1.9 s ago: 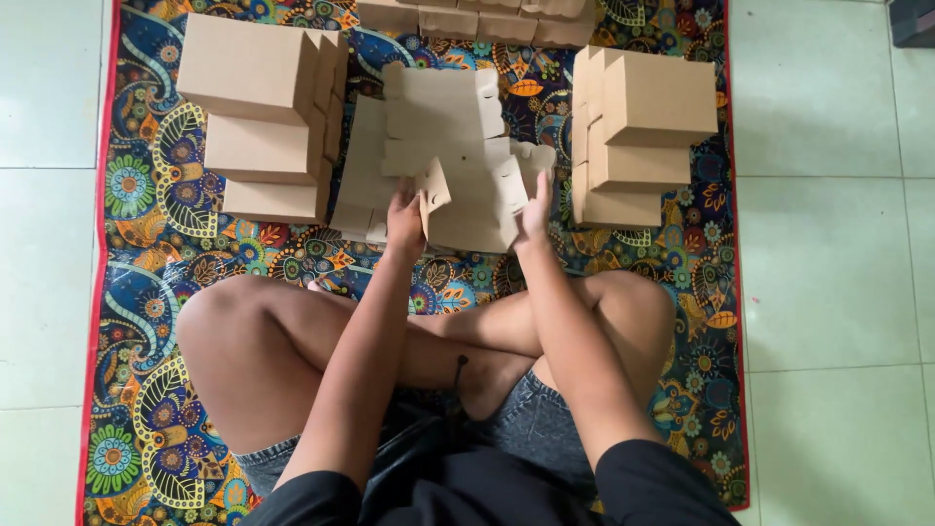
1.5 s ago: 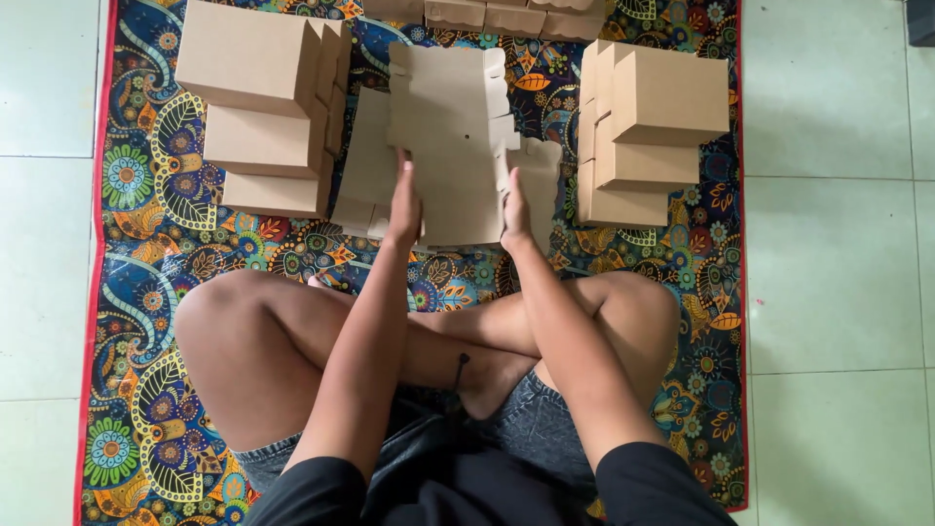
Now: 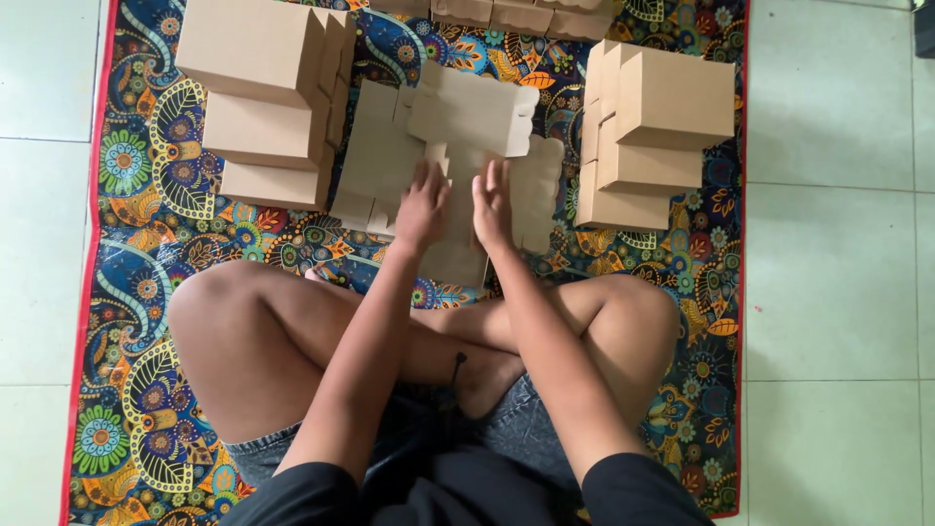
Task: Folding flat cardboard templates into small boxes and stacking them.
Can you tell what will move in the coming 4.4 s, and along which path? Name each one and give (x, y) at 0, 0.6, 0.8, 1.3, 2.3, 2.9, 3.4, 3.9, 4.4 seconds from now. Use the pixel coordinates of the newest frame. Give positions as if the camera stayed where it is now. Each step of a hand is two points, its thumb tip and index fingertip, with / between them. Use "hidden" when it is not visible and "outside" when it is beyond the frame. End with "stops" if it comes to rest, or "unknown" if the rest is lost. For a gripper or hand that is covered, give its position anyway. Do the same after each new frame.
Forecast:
flat brown cardboard box template: (462, 164) (461, 179) (459, 185) (456, 235) (458, 238) (458, 238) (455, 234) (469, 188) (469, 177)
left hand: (449, 194)/(439, 174) (455, 192)/(434, 190) (429, 181)/(429, 200) (409, 194)/(397, 195) (420, 192)/(418, 176) (431, 194)/(433, 161) (431, 192)/(425, 161) (452, 214)/(459, 163) (437, 271)/(441, 243)
right hand: (474, 175)/(488, 163) (457, 186)/(483, 186) (491, 177)/(487, 186) (508, 205)/(522, 193) (493, 211)/(501, 179) (489, 208)/(491, 165) (495, 198)/(503, 159) (516, 186)/(511, 175) (501, 270)/(491, 246)

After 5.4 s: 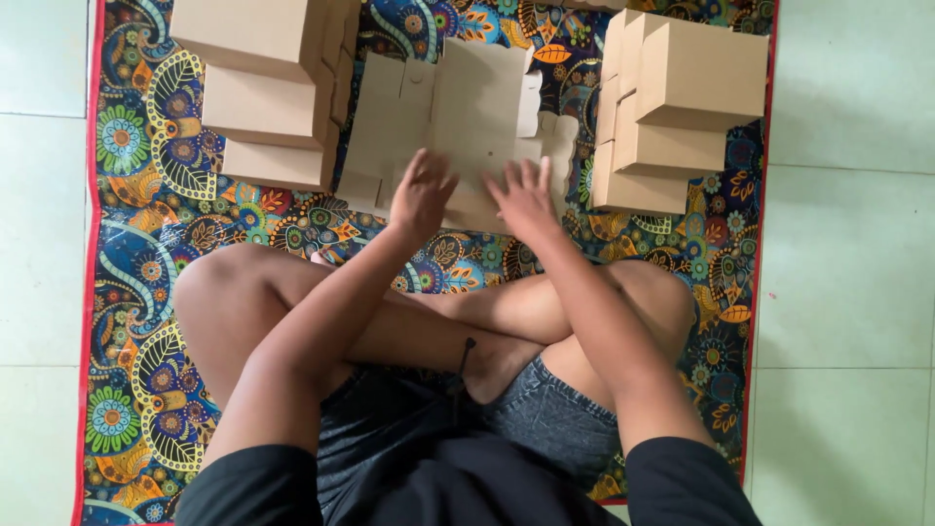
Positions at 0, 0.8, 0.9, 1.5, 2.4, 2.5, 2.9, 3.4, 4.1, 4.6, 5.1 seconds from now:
flat brown cardboard box template: (478, 140) (476, 159) (476, 161) (476, 160) (470, 163) (454, 164) (452, 171) (454, 171) (452, 166) (443, 165) (452, 165)
left hand: (440, 206)/(449, 178) (433, 155)/(425, 114) (430, 157)/(426, 110) (459, 197)/(454, 146) (439, 177)/(425, 147) (410, 175)/(407, 151) (401, 172)/(389, 144) (399, 170)/(393, 149) (400, 169)/(392, 148) (402, 168)/(391, 145) (413, 167)/(409, 147)
right hand: (498, 210)/(487, 180) (506, 200)/(505, 189) (505, 197)/(505, 188) (481, 203)/(492, 165) (475, 202)/(473, 189) (513, 165)/(509, 150) (517, 179)/(516, 136) (507, 215)/(528, 149) (524, 180)/(535, 114) (503, 178)/(497, 154) (504, 160)/(507, 130)

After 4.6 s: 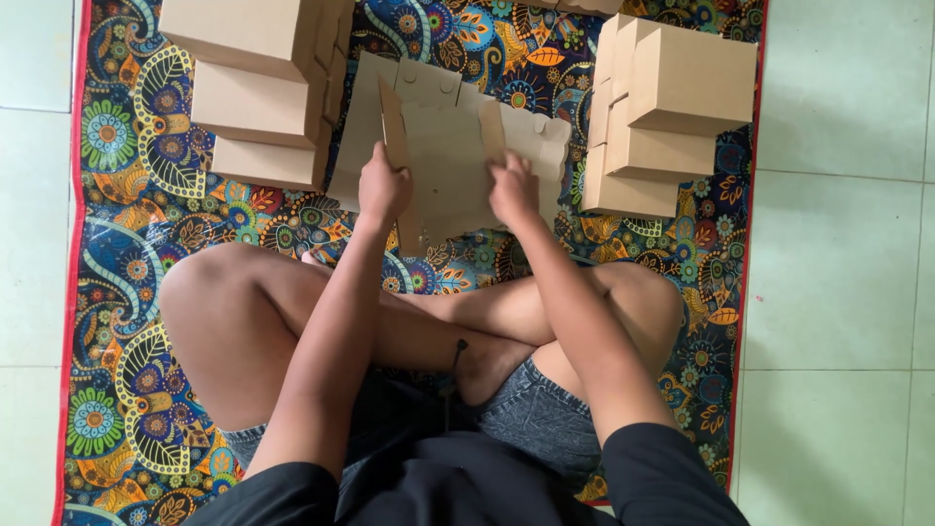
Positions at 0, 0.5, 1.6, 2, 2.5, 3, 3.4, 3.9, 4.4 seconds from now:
flat brown cardboard box template: (443, 172) (452, 173) (427, 175) (437, 173) (436, 186) (454, 167) (482, 111) (463, 127) (460, 130)
left hand: (402, 175)/(391, 153) (414, 175)/(410, 155) (420, 178)/(375, 158) (422, 180)/(380, 161) (415, 174)/(393, 164) (414, 172)/(423, 175) (382, 178)/(404, 163) (385, 170)/(412, 193) (396, 169)/(396, 160)
right hand: (501, 186)/(495, 162) (504, 168)/(507, 139) (458, 166)/(450, 135) (480, 224)/(471, 194) (460, 261)/(464, 245) (547, 198)/(545, 173) (598, 55)/(587, 7) (477, 202)/(472, 190) (479, 213)/(464, 209)

